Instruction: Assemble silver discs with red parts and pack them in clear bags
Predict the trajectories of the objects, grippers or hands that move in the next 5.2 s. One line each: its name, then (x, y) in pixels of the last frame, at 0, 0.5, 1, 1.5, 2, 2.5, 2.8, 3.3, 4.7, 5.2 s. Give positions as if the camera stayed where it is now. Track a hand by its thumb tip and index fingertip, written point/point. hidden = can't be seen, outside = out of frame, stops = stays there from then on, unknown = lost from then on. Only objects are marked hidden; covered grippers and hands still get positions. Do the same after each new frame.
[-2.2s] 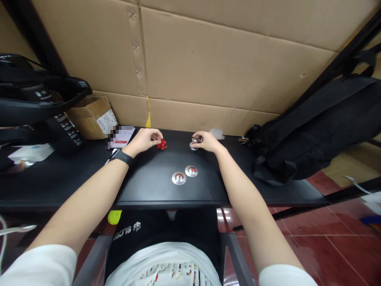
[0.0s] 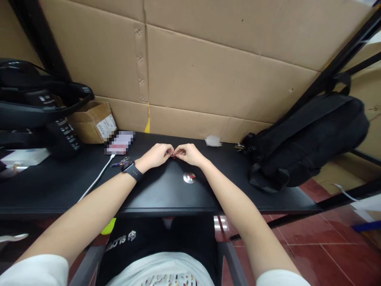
silver disc: (173, 155) (172, 155) (172, 155) (175, 152) (176, 152) (189, 145) (196, 148) (193, 151) hidden hidden
silver disc: (189, 178) (189, 178) (189, 178) (189, 178) (189, 178) (189, 178) (189, 178) (189, 178) (188, 179) (184, 161)
small red pin: (174, 155) (174, 155) (176, 155) (178, 155) (181, 155) (163, 142) (162, 148) hidden hidden hidden
small red pin: (192, 176) (192, 176) (192, 176) (192, 176) (192, 176) (192, 176) (192, 176) (192, 176) (191, 176) (185, 156)
left hand: (169, 155)/(174, 155) (170, 156)/(173, 160) (173, 155)/(172, 157) (177, 151)/(174, 150) (179, 156)/(178, 155) (159, 144)/(161, 144) (158, 150)/(160, 151) (159, 151)/(159, 151) (191, 175)/(191, 178) (186, 160)/(186, 162)
right hand: (177, 156)/(174, 156) (176, 158)/(173, 158) (176, 151)/(176, 153) (178, 149)/(178, 148) (178, 149)/(178, 149) (190, 141)/(189, 141) (197, 146)/(196, 145) (194, 149)/(192, 146) (191, 151)/(191, 149) (185, 148)/(185, 150)

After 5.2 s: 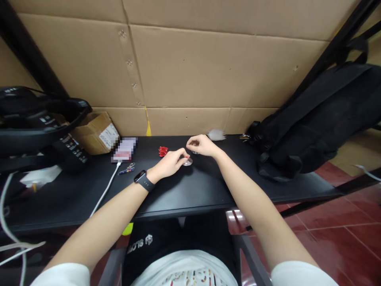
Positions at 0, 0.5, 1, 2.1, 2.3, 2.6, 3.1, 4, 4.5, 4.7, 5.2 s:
silver disc: (188, 161) (176, 154) (175, 150) (185, 148) (192, 145) (193, 149) stops
small red pin: (188, 156) hidden hidden (171, 146) (165, 147) (165, 151) hidden hidden hidden hidden hidden
left hand: (189, 161)/(189, 162) (180, 154)/(179, 152) (176, 149)/(172, 146) (170, 151)/(167, 146) (162, 150)/(165, 149) (163, 152)/(166, 152) (163, 152)/(166, 153) (170, 156)/(171, 140) (165, 155)/(166, 143) (164, 153)/(165, 144) (166, 147)/(164, 137)
right hand: (187, 148)/(188, 150) (174, 162)/(181, 154) (176, 157)/(174, 145) (183, 152)/(180, 140) (191, 147)/(191, 137) (195, 151)/(194, 146) (196, 154)/(194, 149) (197, 154)/(196, 145) (197, 153)/(196, 145) (196, 154)/(195, 145) (194, 151)/(193, 143)

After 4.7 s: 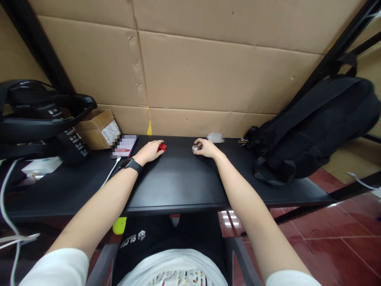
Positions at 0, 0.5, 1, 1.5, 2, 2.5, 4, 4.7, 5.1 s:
left hand: (163, 151)/(165, 143) (166, 145)/(164, 136) (164, 150)/(156, 141) (165, 150)/(155, 141) unknown
right hand: (195, 154)/(194, 145) (193, 151)/(192, 143) (188, 153)/(196, 143) (187, 151)/(196, 142) unknown

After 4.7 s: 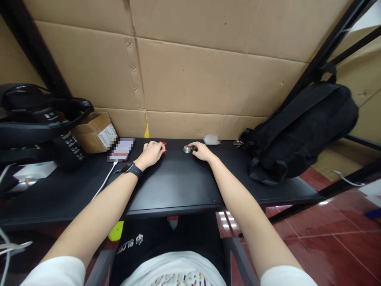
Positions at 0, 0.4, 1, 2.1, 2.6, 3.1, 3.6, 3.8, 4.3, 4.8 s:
silver disc: (188, 149) (188, 149) (192, 145) (175, 147) (170, 155) (181, 163) stops
silver disc: hidden hidden (187, 149) (187, 149) (187, 149) (187, 149) (187, 149) (188, 149) (181, 144) (173, 144)
small red pin: hidden (169, 149) (171, 149) (173, 147) (174, 154) (182, 161) stops
small red pin: hidden hidden hidden hidden hidden (165, 153) (164, 156) (165, 153) (172, 146) (170, 144)
left hand: (163, 150)/(163, 152) (170, 152)/(170, 150) (172, 148)/(172, 150) (172, 148)/(172, 149) (175, 160)/(174, 155) (161, 154)/(165, 154) (161, 155)/(161, 158) (163, 152)/(163, 155) (171, 147)/(172, 148) (172, 144)/(172, 147)
right hand: (194, 152)/(187, 148) (194, 154)/(189, 148) (191, 150)/(190, 141) (175, 148)/(175, 151) (175, 153)/(176, 154) (187, 151)/(185, 152) (186, 152)/(187, 145) (188, 151)/(187, 145) (180, 149)/(182, 139) (172, 151)/(175, 141)

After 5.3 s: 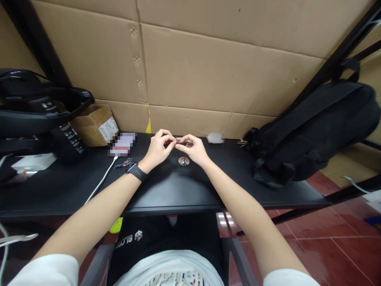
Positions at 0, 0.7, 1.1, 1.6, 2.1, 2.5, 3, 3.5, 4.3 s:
silver disc: (183, 161) (183, 161) (183, 161) (183, 161) (181, 155) (178, 148) (178, 145) (217, 145) (217, 145)
silver disc: (178, 141) (180, 146) (174, 147) (173, 154) (175, 152) (176, 147) (177, 145) (217, 145) (217, 145)
small red pin: (185, 160) (185, 160) (185, 160) (184, 156) (184, 154) (181, 147) (182, 146) hidden hidden
small red pin: (176, 141) (174, 144) (173, 145) (174, 150) (173, 151) (174, 146) hidden hidden hidden
left hand: (175, 142)/(175, 144) (177, 145)/(177, 146) (172, 138)/(173, 140) (174, 152)/(174, 154) (172, 150)/(172, 152) (175, 146)/(174, 147) (175, 147)/(174, 149) (170, 147)/(172, 144) (172, 150)/(173, 147)
right hand: (175, 146)/(181, 145) (181, 138)/(179, 147) (176, 146)/(178, 150) (179, 155)/(180, 153) (182, 154)/(184, 156) (176, 145)/(180, 147) (175, 151)/(175, 142) (216, 150)/(216, 143) (216, 150)/(217, 143)

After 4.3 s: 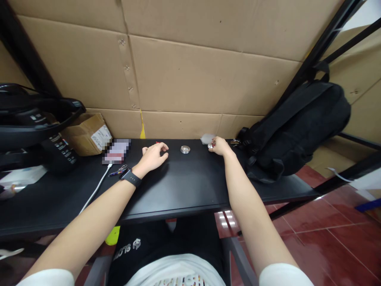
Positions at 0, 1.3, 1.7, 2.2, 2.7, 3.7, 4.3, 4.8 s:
silver disc: (211, 147) (210, 149) (210, 150) (211, 145) (211, 143) (183, 166) (187, 161) (183, 159)
silver disc: (211, 147) (210, 149) (210, 150) (211, 145) (210, 143) (182, 167) (186, 162) (183, 160)
small red pin: hidden hidden hidden (214, 143) (213, 142) (186, 163) (188, 160) (185, 157)
left hand: (166, 154)/(167, 151) (168, 156)/(169, 153) (168, 157)/(169, 155) (169, 158)/(170, 155) (169, 158)/(170, 155) (160, 165)/(174, 165) (176, 176)/(181, 169) (173, 177)/(180, 171)
right hand: (210, 151)/(211, 144) (209, 154)/(210, 147) (209, 155)/(209, 148) (209, 150)/(210, 142) (210, 147)/(210, 142) (185, 174)/(180, 166) (187, 173)/(185, 163) (183, 170)/(182, 163)

